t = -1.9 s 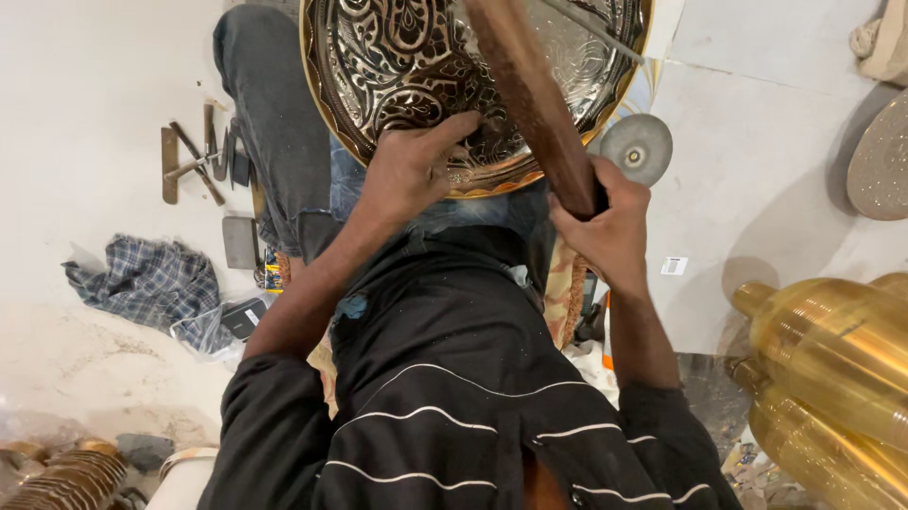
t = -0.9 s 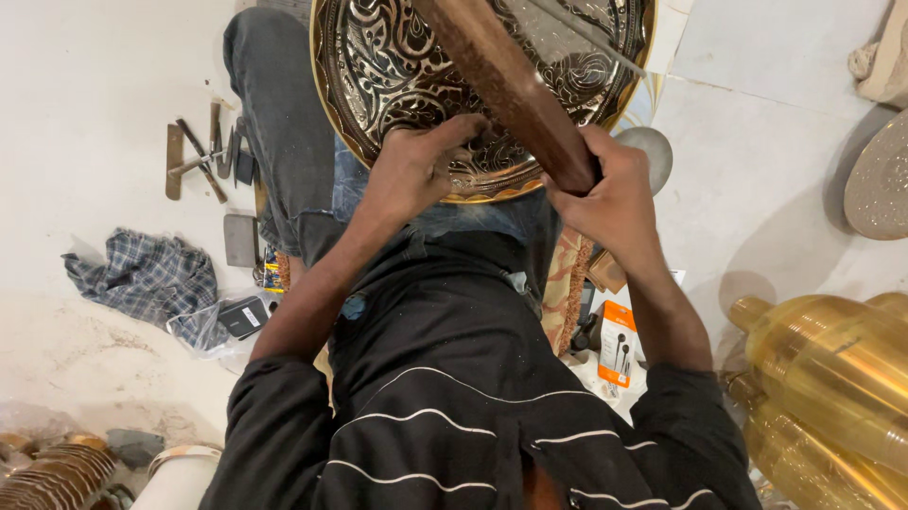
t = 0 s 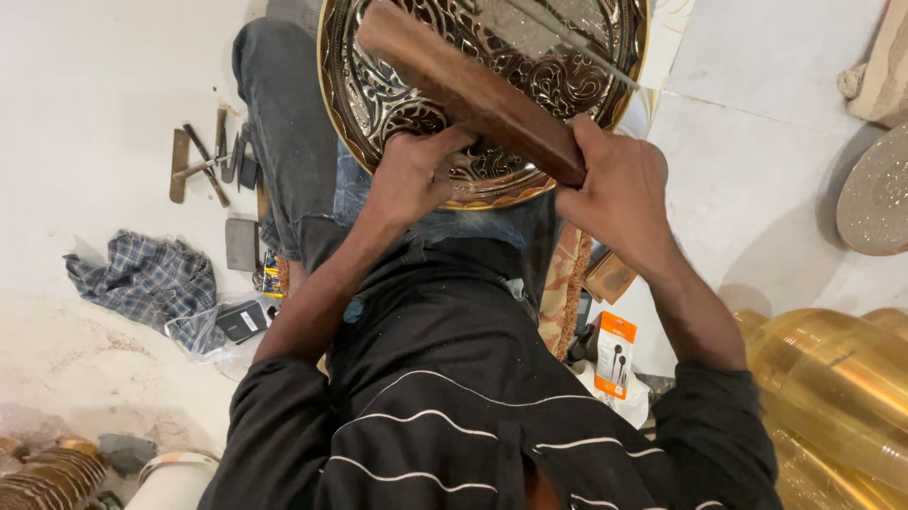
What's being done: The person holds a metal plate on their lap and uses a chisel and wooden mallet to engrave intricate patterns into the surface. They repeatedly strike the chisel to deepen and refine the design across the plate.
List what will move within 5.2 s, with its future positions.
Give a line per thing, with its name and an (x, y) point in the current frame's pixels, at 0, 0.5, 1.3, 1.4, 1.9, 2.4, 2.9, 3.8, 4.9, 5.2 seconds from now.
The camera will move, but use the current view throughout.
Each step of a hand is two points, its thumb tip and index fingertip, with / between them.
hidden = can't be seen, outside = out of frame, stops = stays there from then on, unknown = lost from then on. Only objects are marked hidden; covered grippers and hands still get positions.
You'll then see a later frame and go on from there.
wooden mallet stick: (475, 95) (488, 71) (587, 24) (493, 61) (505, 44) (527, 42) (604, 123) (699, 150) (641, 151) (779, 202)
small dark metal chisel: (468, 144) (478, 127) (500, 111) (484, 115) (488, 105) (499, 100) (496, 58) (497, 121) (500, 121) (459, 31)
left hand: (452, 175)/(476, 127) (448, 160)/(483, 109) (468, 157)/(489, 100) (458, 151)/(489, 96) (445, 147)/(485, 92) (448, 143)/(490, 88) (486, 98)/(500, 45) (462, 143)/(508, 105) (473, 142)/(509, 104) (445, 66)/(467, 22)
right hand: (563, 177)/(570, 142) (571, 162)/(584, 126) (577, 142)/(591, 98) (574, 156)/(581, 118) (566, 147)/(588, 120) (569, 150)/(590, 122) (517, 225)/(540, 208) (562, 212)/(574, 213) (562, 199)/(576, 199) (530, 296)/(555, 275)

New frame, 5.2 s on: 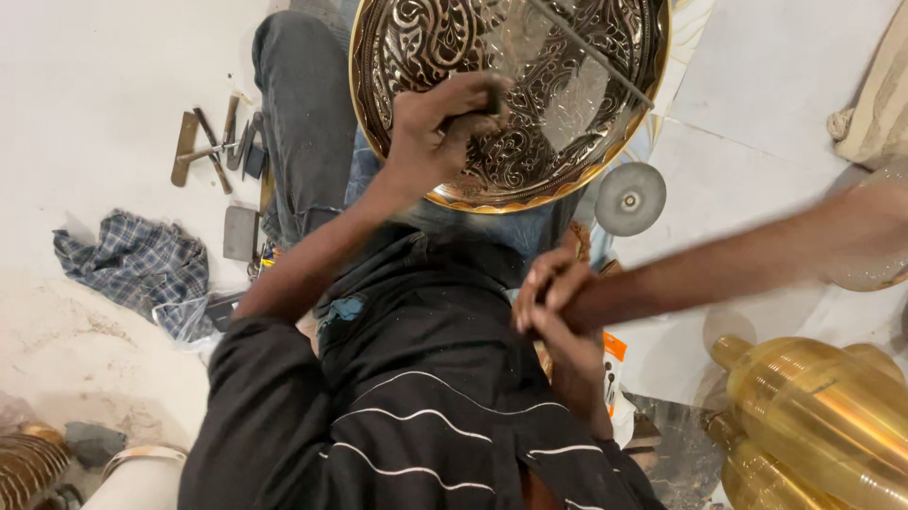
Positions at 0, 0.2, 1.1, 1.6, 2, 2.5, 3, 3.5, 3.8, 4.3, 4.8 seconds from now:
wooden mallet stick: (738, 264) (729, 476) (667, 412) (564, 81) (473, 95) (452, 94) (471, 97) (470, 68) (493, 57) (493, 63) (500, 71)
small dark metal chisel: (495, 99) (442, 106) (434, 109) (456, 122) (446, 131) (451, 140) (465, 139) (473, 127) (481, 119) (475, 122) (470, 128)
left hand: (479, 123)/(504, 96) (460, 130)/(454, 89) (446, 133)/(437, 92) (436, 142)/(455, 106) (439, 148)/(457, 103) (447, 158)/(467, 117) (456, 161)/(476, 102) (459, 148)/(481, 107) (454, 153)/(475, 109) (452, 151)/(467, 108) (442, 156)/(459, 115)
right hand: (537, 321)/(559, 304) (687, 497)/(668, 502) (676, 418)/(689, 405) (529, 202)/(547, 169) (572, 173)/(575, 129) (571, 177)/(580, 130) (591, 170)/(589, 113) (577, 156)/(592, 120) (567, 154)/(582, 112) (559, 154)/(575, 123) (556, 154)/(571, 125)

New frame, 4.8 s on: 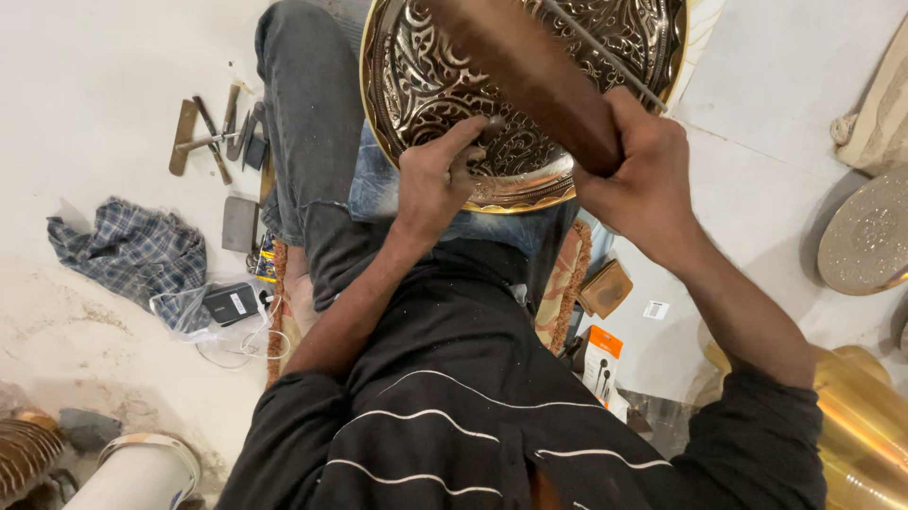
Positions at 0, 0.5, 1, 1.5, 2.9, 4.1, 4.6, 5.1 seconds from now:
wooden mallet stick: (528, 71) (496, 81) (481, 99) (482, 101) (482, 100) (466, 118) (568, 124) (520, 112)
small dark metal chisel: (490, 127) (483, 135) (474, 142) (474, 145) (480, 153) (462, 165) (440, 125) (475, 158)
left hand: (459, 155)/(479, 114) (452, 165)/(474, 119) (453, 168)/(478, 127) (450, 167)/(473, 129) (454, 189)/(472, 140) (449, 195)/(470, 149) (444, 152)/(458, 125) (457, 181)/(472, 146)
right hand: (582, 158)/(600, 130) (573, 170)/(587, 137) (571, 181)/(583, 154) (569, 181)/(575, 152) (559, 184)/(567, 156) (546, 210)/(559, 181) (518, 216)/(536, 196) (526, 201)/(550, 173)

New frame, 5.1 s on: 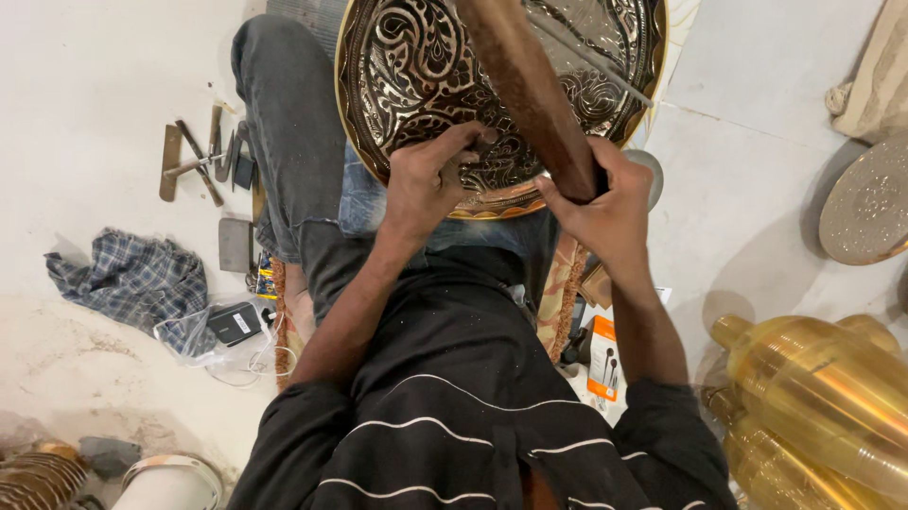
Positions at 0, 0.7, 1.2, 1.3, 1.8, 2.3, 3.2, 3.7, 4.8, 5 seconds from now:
wooden mallet stick: (528, 85) (467, 119) (459, 78) (462, 73) (458, 106) (467, 107) (481, 104) (527, 80) (473, 111) (473, 105)
small dark metal chisel: (482, 139) (459, 152) (472, 135) (472, 134) (463, 149) (466, 149) (474, 148) (498, 142) (467, 151) (470, 145)
left hand: (464, 165)/(479, 126) (449, 152)/(473, 116) (451, 151)/(473, 123) (452, 158)/(470, 135) (451, 162)/(475, 118) (452, 163)/(480, 115) (459, 170)/(482, 126) (452, 172)/(491, 125) (458, 152)/(480, 114) (457, 148)/(481, 111)
right hand: (541, 181)/(564, 148) (599, 178)/(597, 143) (574, 166)/(577, 129) (574, 172)/(582, 133) (583, 179)/(593, 139) (586, 165)/(595, 135) (592, 181)/(599, 147) (567, 169)/(591, 144) (600, 169)/(605, 134) (592, 174)/(604, 135)

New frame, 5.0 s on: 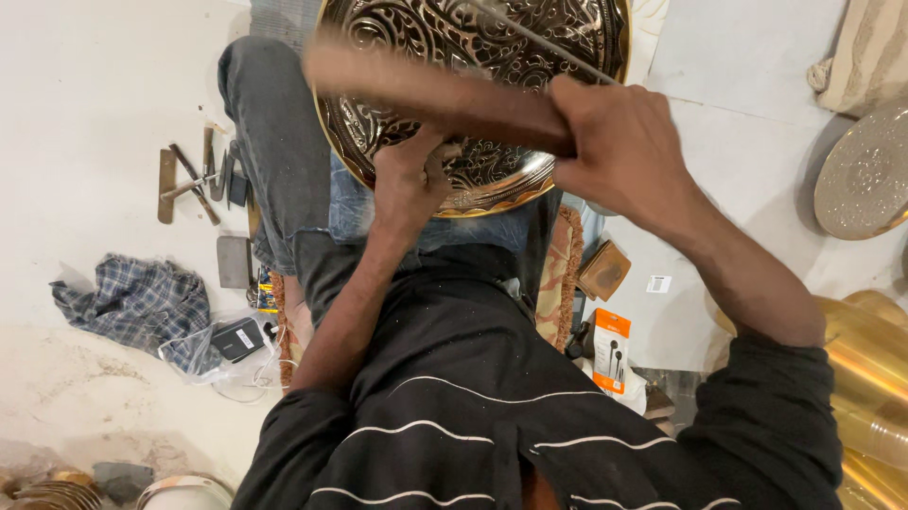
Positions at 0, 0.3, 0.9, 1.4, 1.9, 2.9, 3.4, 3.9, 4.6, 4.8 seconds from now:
wooden mallet stick: (443, 101) (436, 94) (435, 59) (498, 50) (423, 73) (534, 37) (453, 33) (677, 83) (588, 171) (594, 162)
small dark metal chisel: (445, 142) (442, 141) (460, 131) (460, 123) (450, 129) (464, 113) (464, 114) (370, 96) (484, 90) (502, 101)
left hand: (434, 146)/(453, 107) (429, 153)/(453, 110) (431, 158)/(456, 115) (432, 144)/(454, 109) (434, 149)/(454, 108) (436, 139)/(456, 102) (434, 148)/(454, 96) (404, 116)/(383, 81) (460, 104)/(492, 66) (455, 129)/(499, 84)
right hand: (565, 159)/(573, 120) (567, 162)/(570, 123) (536, 162)/(551, 121) (513, 138)/(534, 102) (555, 146)/(560, 108) (528, 116)/(545, 80) (540, 119)/(554, 78) (555, 176)/(574, 171) (535, 234)/(547, 226) (537, 226)/(550, 220)

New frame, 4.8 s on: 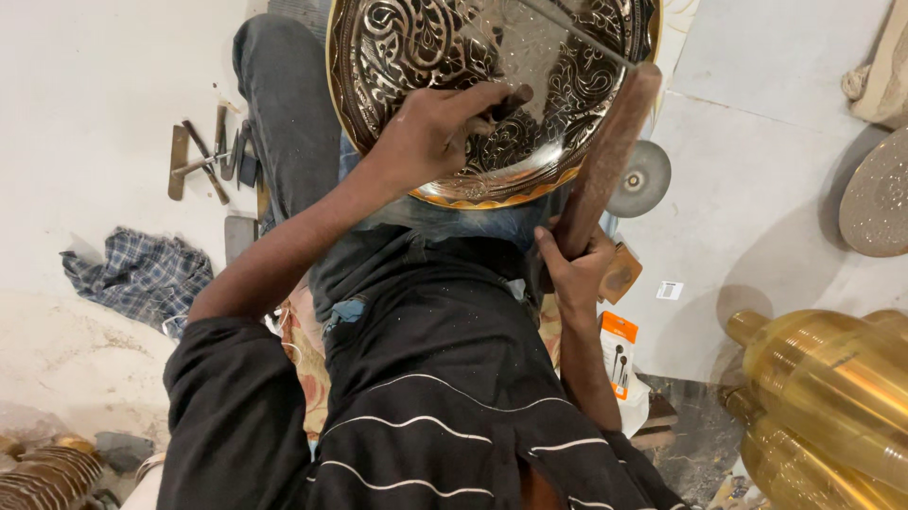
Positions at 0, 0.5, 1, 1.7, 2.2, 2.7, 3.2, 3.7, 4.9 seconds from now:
wooden mallet stick: (602, 170) (575, 163) (669, 205) (678, 230) (598, 190) (585, 137) (589, 71) (545, 82) (566, 48)
small dark metal chisel: (508, 103) (529, 137) (530, 143) (538, 143) (530, 89) (487, 102) (487, 97) (476, 105) (493, 94)
left hand: (459, 129)/(506, 86) (463, 130)/(542, 119) (468, 130)/(541, 124) (477, 126)/(547, 124) (492, 103)/(538, 72) (462, 117)/(485, 80) (451, 127)/(487, 84) (453, 126)/(481, 84) (452, 128)/(486, 77)
right hand: (539, 232)/(553, 226) (548, 227)/(574, 224) (572, 215)/(583, 217) (588, 214)/(600, 220) (558, 237)/(570, 233) (551, 216)/(576, 209) (602, 159)/(621, 138) (640, 149)/(659, 130) (600, 139)/(621, 116)

